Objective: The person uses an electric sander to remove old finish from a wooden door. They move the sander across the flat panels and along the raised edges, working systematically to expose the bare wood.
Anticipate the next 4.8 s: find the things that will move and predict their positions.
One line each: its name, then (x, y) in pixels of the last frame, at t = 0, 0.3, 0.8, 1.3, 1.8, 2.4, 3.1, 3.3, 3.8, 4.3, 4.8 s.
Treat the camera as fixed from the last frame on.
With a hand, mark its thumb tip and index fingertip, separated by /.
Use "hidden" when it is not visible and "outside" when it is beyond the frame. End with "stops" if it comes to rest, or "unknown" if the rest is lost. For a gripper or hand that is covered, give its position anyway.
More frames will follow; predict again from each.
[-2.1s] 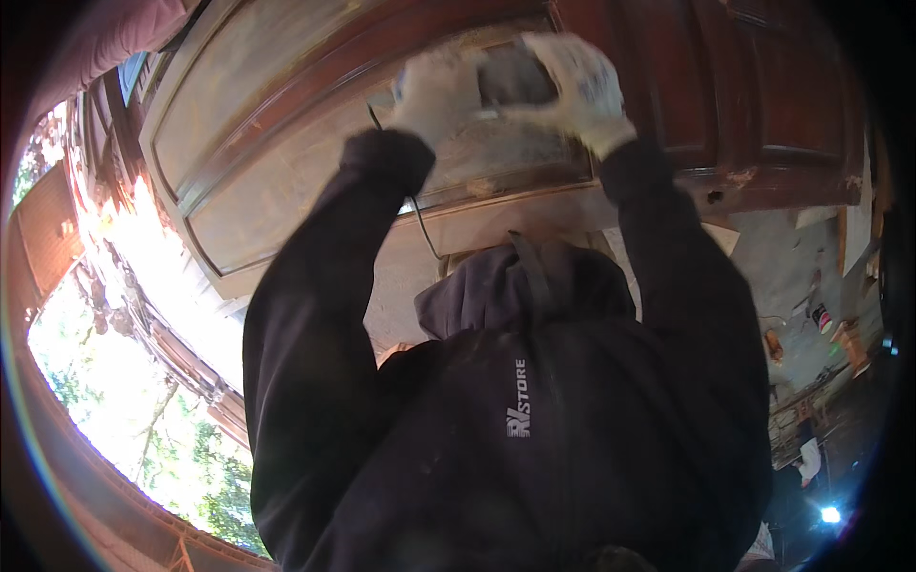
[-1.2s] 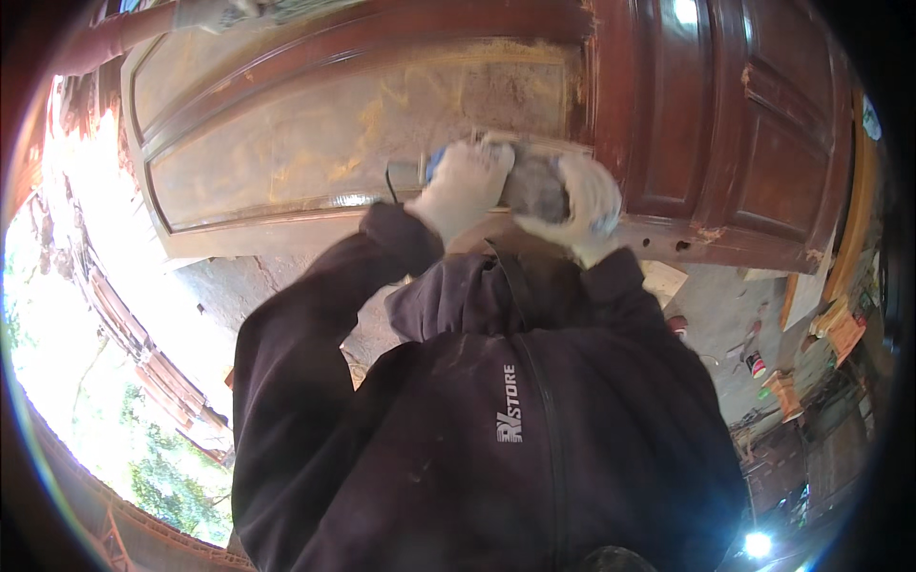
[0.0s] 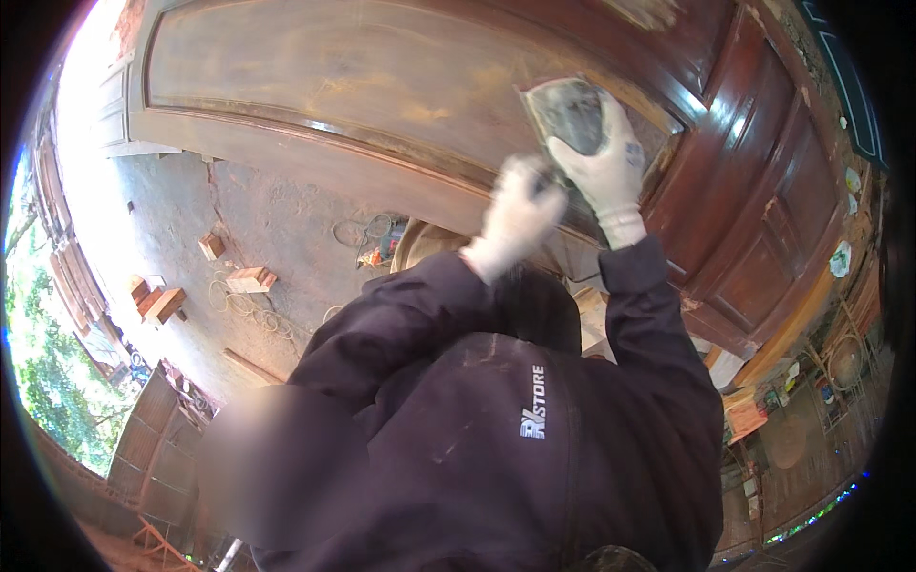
grey and blue corded electric sander: (568, 126) (382, 35) (487, 105) (583, 168) (585, 173) (566, 163) (507, 116) (568, 169) (415, 91) (605, 200) (451, 109)
left hand: (553, 190)/(547, 163) (358, 1)/outside (466, 64)/(450, 62) (568, 118)/(558, 112) (573, 124)/(561, 124) (546, 113)/(533, 111) (466, 62)/(465, 66) (546, 121)/(535, 125) (353, 31)/(361, 38) (585, 155)/(576, 152) (367, 52)/(380, 57)
right hand: (553, 139)/(594, 89) (370, 58)/(399, 9) (499, 143)/(504, 78) (584, 196)/(590, 133) (588, 207)/(599, 141) (574, 207)/(578, 133) (525, 157)/(527, 93) (573, 209)/(584, 147) (415, 124)/(421, 73) (602, 218)/(616, 176) (450, 132)/(453, 100)

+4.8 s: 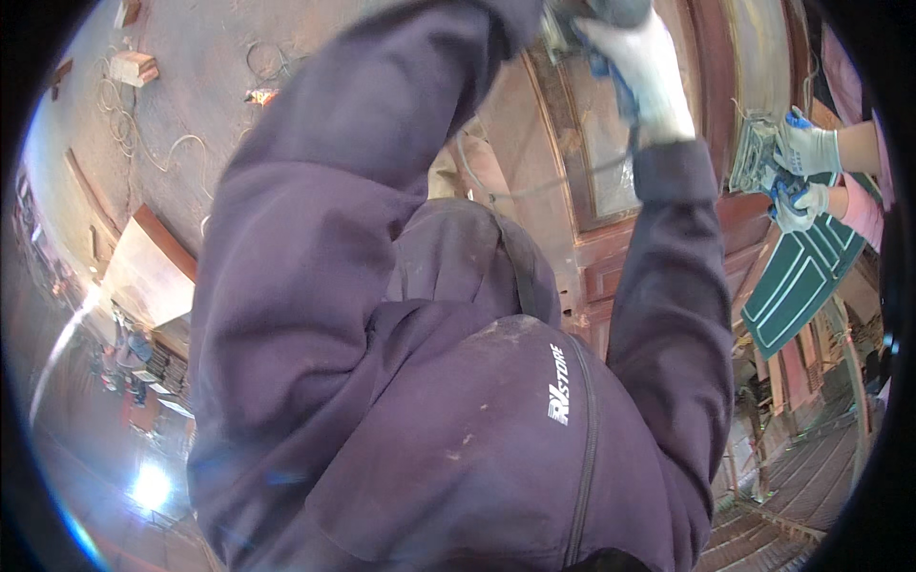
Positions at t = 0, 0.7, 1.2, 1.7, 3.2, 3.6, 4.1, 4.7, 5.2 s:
grey and blue corded electric sander: (607, 17) (656, 215) outside outside outside (688, 107) (701, 79) (698, 54) (691, 2)
left hand: outside (699, 204)/(675, 192) outside outside outside (727, 57)/(707, 52) (729, 18)/(711, 20) (733, 5)/(714, 9) outside
right hand: (580, 28)/(594, 11) (632, 209)/(686, 204) outside outside outside (659, 135)/(680, 116) (673, 97)/(691, 85) (676, 98)/(682, 88) (673, 34)/(687, 20)

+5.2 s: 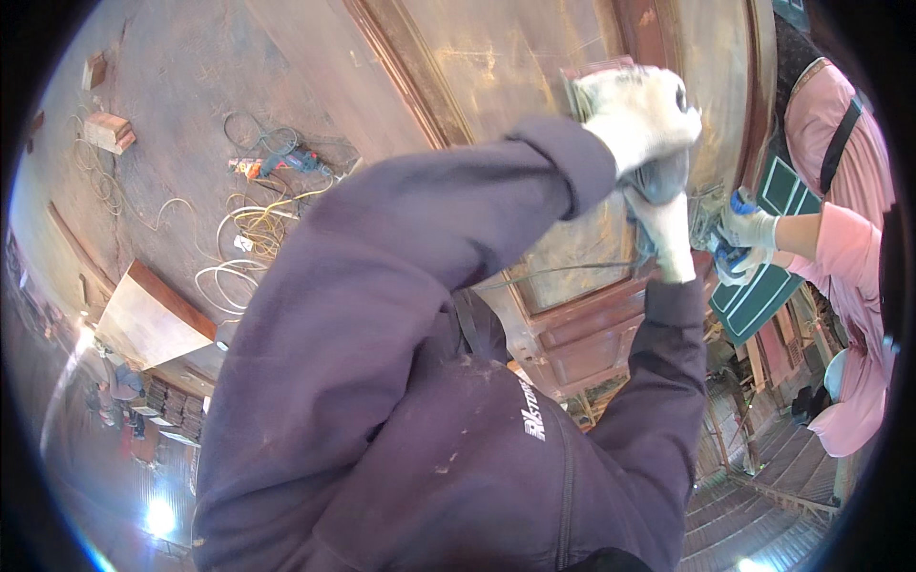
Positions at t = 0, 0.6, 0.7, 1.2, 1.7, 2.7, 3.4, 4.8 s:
grey and blue corded electric sander: (651, 163) (645, 105) (651, 173) (646, 54) (595, 48) (573, 169) (580, 122) (559, 271)
left hand: (692, 120)/(672, 113) (682, 36)/(657, 35) (700, 143)/(679, 131) (698, 2)/(671, 3) outside (602, 123)/(607, 97) (624, 81)/(625, 63) (597, 264)/(598, 251)
right hand: (628, 184)/(648, 159) (609, 114)/(623, 97) (615, 194)/(633, 174) (621, 88)/(631, 78) (563, 87)/(594, 49) (535, 196)/(580, 155) (534, 165)/(573, 145) (534, 283)/(576, 253)

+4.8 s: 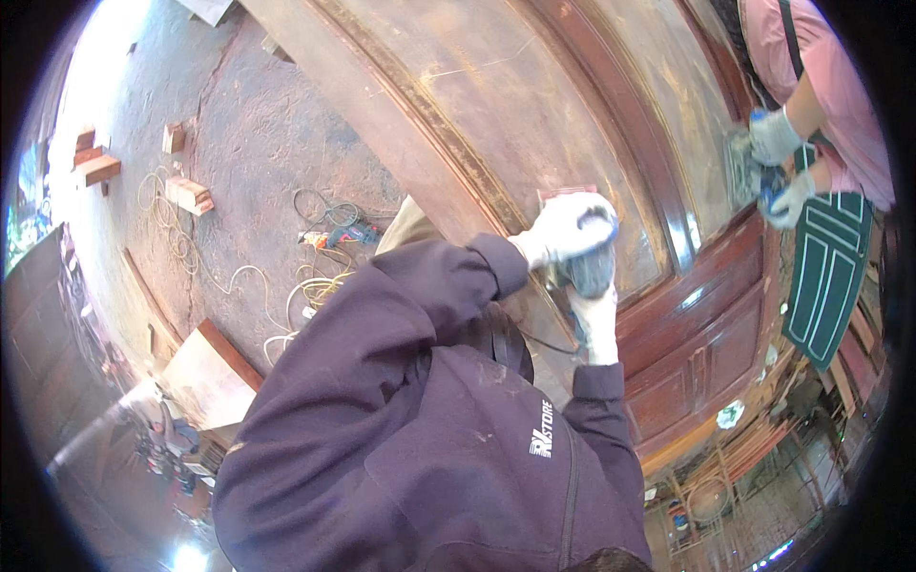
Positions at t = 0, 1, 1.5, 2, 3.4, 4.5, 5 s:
grey and blue corded electric sander: (584, 260) (453, 78) (589, 289) (542, 176) (564, 239) (597, 310) (599, 327)
left hand: (609, 230)/(609, 221) (452, 20)/(453, 27) (620, 250)/(605, 248) (564, 128)/(547, 133) (572, 189)/(560, 186) (614, 275)/(600, 275) (619, 297)/(606, 295)
right hand: (568, 286)/(604, 250) (457, 118)/(482, 83) (573, 300)/(604, 260) (543, 209)/(564, 163) (553, 262)/(576, 216) (585, 324)/(615, 276) (589, 340)/(617, 295)

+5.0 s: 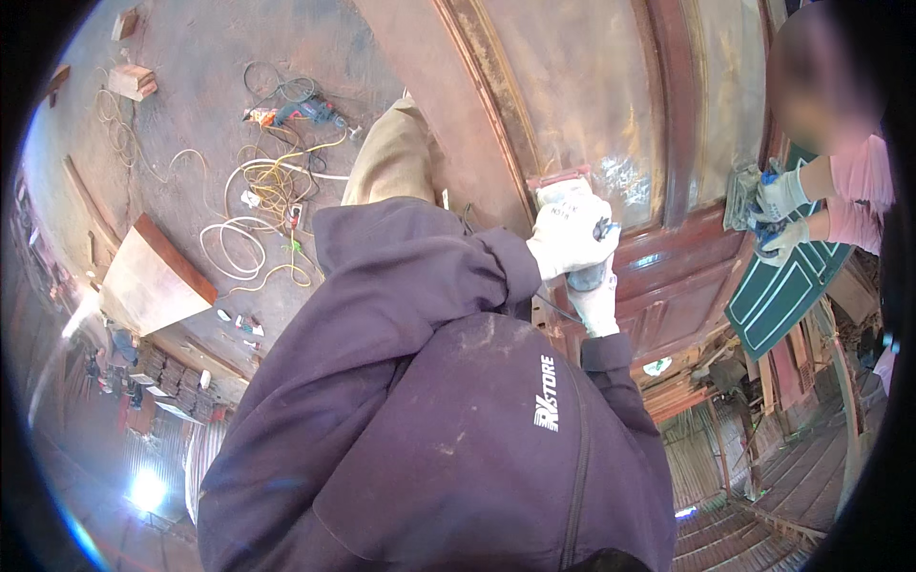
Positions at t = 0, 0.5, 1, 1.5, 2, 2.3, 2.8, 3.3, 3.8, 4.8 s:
grey and blue corded electric sander: (581, 257) (588, 255) (588, 97) (596, 169) (594, 185) (599, 176) (596, 177) (593, 187) (609, 22) (615, 12)
left hand: (614, 232)/(599, 224) (627, 231)/(613, 223) (638, 48)/(608, 48) (646, 127)/(623, 120) (646, 138)/(623, 133) (653, 125)/(630, 120) (648, 120)/(627, 116) (648, 131)/(627, 124) outside outside
right hand: (564, 267)/(605, 225) (564, 272)/(603, 237) (563, 137)/(592, 109) (558, 196)/(599, 167) (563, 196)/(597, 172) (567, 190)/(591, 176) (565, 186)/(592, 174) (558, 201)/(602, 175) (576, 49)/(597, 48) (577, 25)/(588, 29)

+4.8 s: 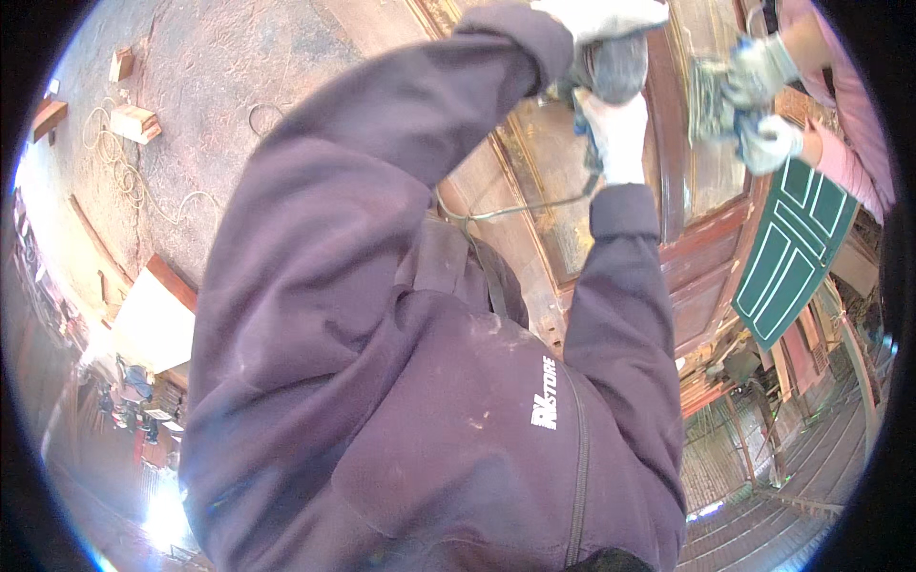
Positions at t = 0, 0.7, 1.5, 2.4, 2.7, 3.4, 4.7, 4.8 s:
grey and blue corded electric sander: (610, 66) (604, 29) (598, 11) (614, 227) (577, 39) (590, 233) (642, 218) (647, 226)
left hand: (661, 7)/(640, 10) outside outside (643, 197)/(630, 195) outside/(591, 7) (618, 201)/(607, 203) (675, 201)/(662, 193) (677, 208)/(665, 200)
right hand: (576, 79)/(586, 81) (576, 56)/(592, 54) (590, 22)/(618, 2) (590, 228)/(641, 203) (556, 51)/(602, 14) (561, 236)/(611, 216) (624, 210)/(663, 207) (629, 216)/(667, 214)

